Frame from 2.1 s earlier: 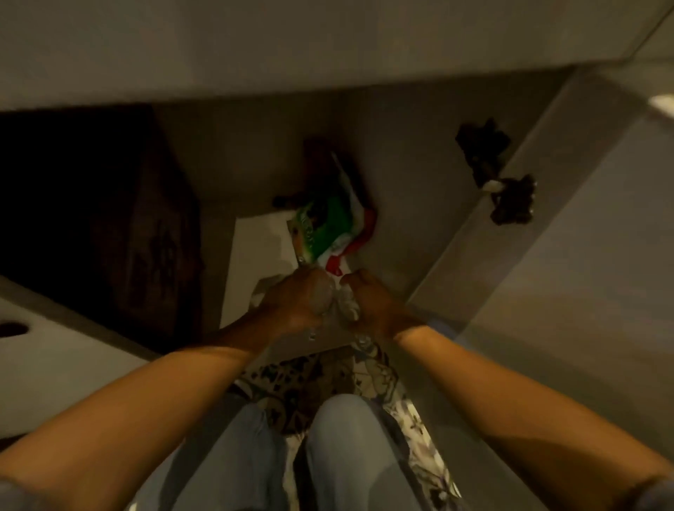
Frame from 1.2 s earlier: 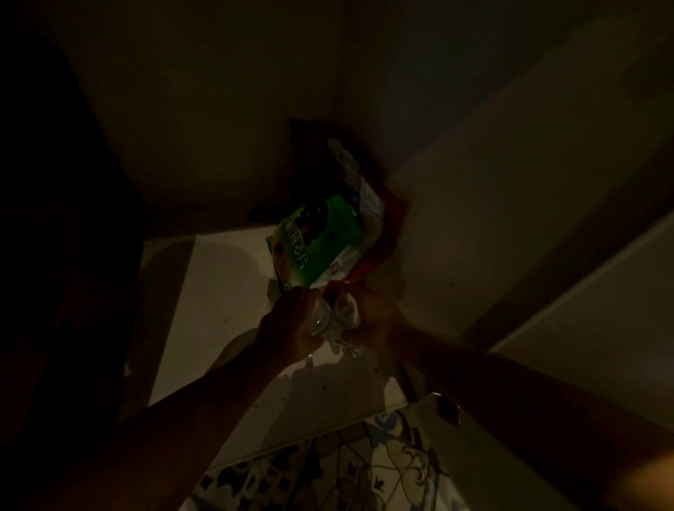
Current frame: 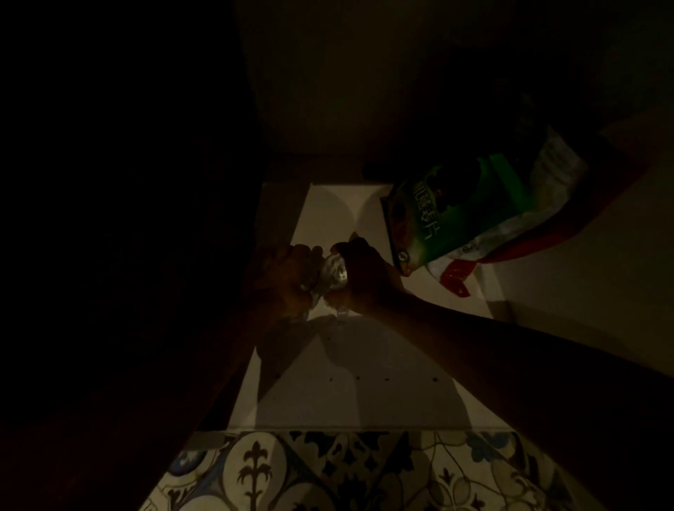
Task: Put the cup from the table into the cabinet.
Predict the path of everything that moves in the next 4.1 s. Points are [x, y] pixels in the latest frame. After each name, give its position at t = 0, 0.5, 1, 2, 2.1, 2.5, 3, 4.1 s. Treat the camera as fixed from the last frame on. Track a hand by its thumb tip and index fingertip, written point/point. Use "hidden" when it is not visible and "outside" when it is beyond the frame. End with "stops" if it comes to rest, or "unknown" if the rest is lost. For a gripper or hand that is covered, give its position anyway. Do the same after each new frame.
clear drinking glass: [301, 287] [291, 284] [285, 280] [278, 322] [276, 333] [255, 457] hidden hidden
clear drinking glass: [336, 276] [325, 283] [318, 279] [323, 293] [323, 293] [323, 293] [323, 293] hidden
left hand: [317, 283]/[305, 288] [308, 283]/[300, 248] [300, 282]/[287, 251] [335, 318]/[294, 241] [339, 328]/[289, 245] [378, 487]/[222, 215] unknown
right hand: [323, 293]/[331, 250] [316, 302]/[322, 252] [315, 298]/[310, 246] [332, 311]/[332, 247] [344, 319]/[348, 247] [350, 377]/[342, 190] unknown

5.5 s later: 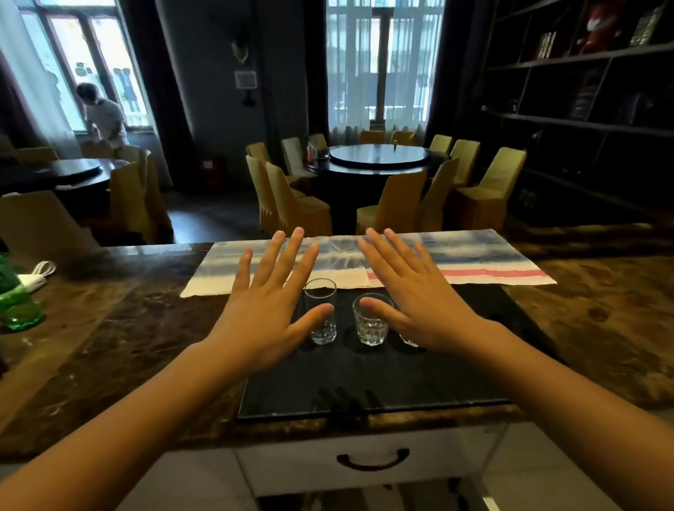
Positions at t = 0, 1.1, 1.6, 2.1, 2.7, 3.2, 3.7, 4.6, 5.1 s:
short faceted glass tumbler: [372, 319] [372, 319] [376, 321] [376, 338] [359, 368] [349, 423] outside outside outside
short faceted glass tumbler: [411, 336] [411, 336] [413, 317] [420, 333] [403, 369] [408, 427] outside outside outside
left hand: [329, 304]/[315, 234] [395, 326]/[387, 278] [394, 330]/[388, 289] [395, 349]/[391, 303] [376, 388]/[378, 327] [366, 454]/[371, 380] outside outside outside/[317, 510]
right hand: [360, 301]/[363, 238] [414, 333]/[406, 282] [414, 332]/[395, 292] [422, 350]/[400, 313] [398, 389]/[382, 337] [403, 455]/[382, 386] outside outside outside/[330, 508]

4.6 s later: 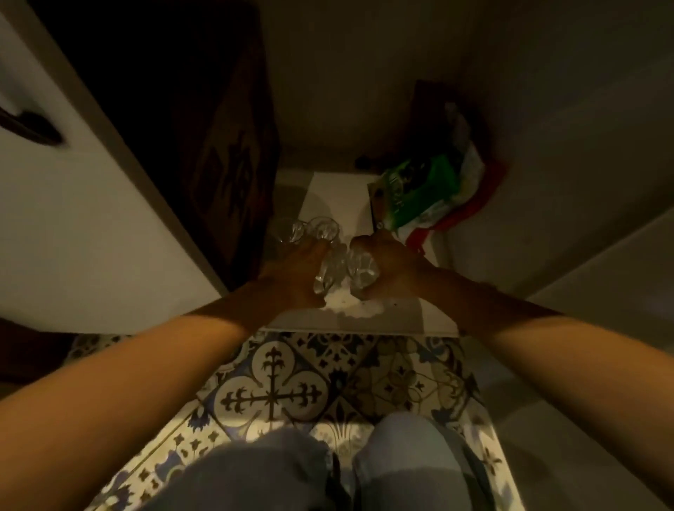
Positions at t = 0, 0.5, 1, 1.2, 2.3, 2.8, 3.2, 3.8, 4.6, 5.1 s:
short faceted glass tumbler: [329, 269] [298, 275] [289, 273] [289, 273] [288, 265] [286, 268] [285, 273] [279, 291] hidden hidden
short faceted glass tumbler: [362, 268] [330, 278] [314, 270] [311, 270] [310, 263] [313, 263] [319, 266] [319, 266] hidden hidden
left hand: [327, 300]/[330, 241] [299, 293]/[304, 257] [295, 276]/[296, 255] [295, 277]/[293, 248] [297, 269]/[295, 243] [307, 262]/[293, 230] [311, 249]/[296, 203] [303, 189]/[240, 7] unknown
right hand: [353, 298]/[348, 247] [329, 303]/[327, 256] [318, 294]/[311, 250] [314, 293]/[304, 250] [312, 285]/[299, 246] [306, 277]/[305, 241] [322, 266]/[320, 221] [286, 203]/[259, 63] unknown

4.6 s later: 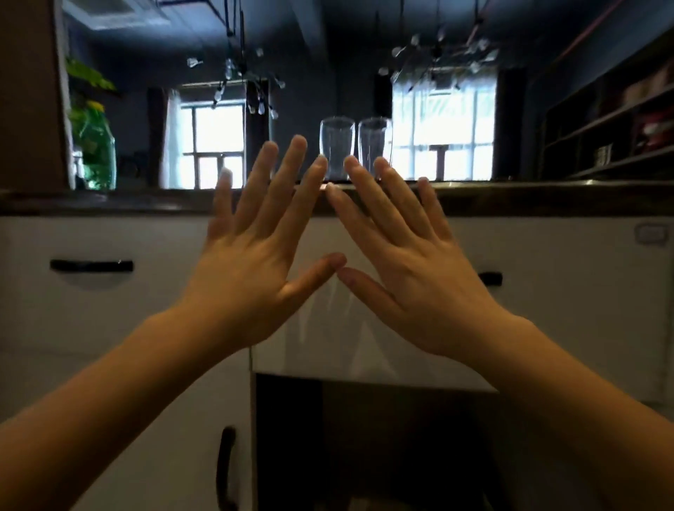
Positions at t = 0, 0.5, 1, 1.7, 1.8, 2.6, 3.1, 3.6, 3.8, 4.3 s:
tall clear glass: [337, 148] [337, 148] [337, 148] [337, 148] [337, 148] [339, 147] [334, 127] [299, 62] [290, 40] [311, 278]
tall clear glass: [374, 144] [374, 144] [374, 144] [374, 144] [374, 144] [375, 143] [375, 138] [357, 74] [354, 70] [423, 314]
left hand: [341, 253]/[314, 157] [330, 59]/[308, 10] outside [346, 4]/outside [346, 49]/[340, 28] [357, 139]/[357, 150] [342, 129]/[349, 130] [311, 63]/[339, 74] [303, 35]/[341, 58] [329, 273]/[364, 258]
right hand: [338, 265]/[337, 186] [342, 81]/[349, 24] outside [367, 25]/[362, 17] [367, 63]/[361, 57] [367, 128]/[357, 135] [369, 131]/[357, 131] [348, 51]/[339, 67] [345, 36]/[334, 63] [413, 295]/[373, 264]

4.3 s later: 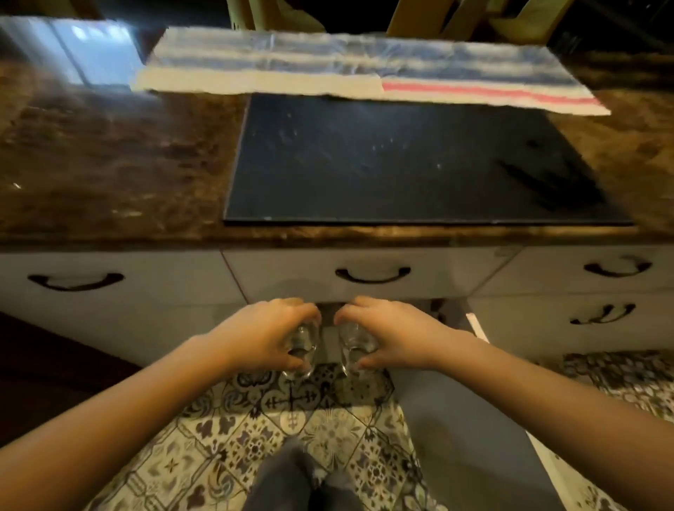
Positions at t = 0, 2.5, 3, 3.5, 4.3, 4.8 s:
tall clear glass: [357, 346] hidden [312, 343] stops

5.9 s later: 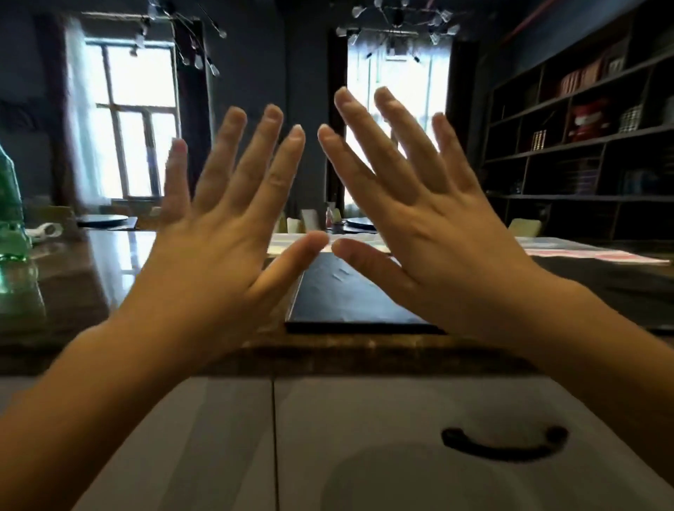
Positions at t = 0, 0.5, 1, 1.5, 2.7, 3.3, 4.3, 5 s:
left hand: [329, 228]/[296, 113] outside outside outside/[600, 14] unknown
right hand: [330, 237]/[335, 126] outside outside outside unknown

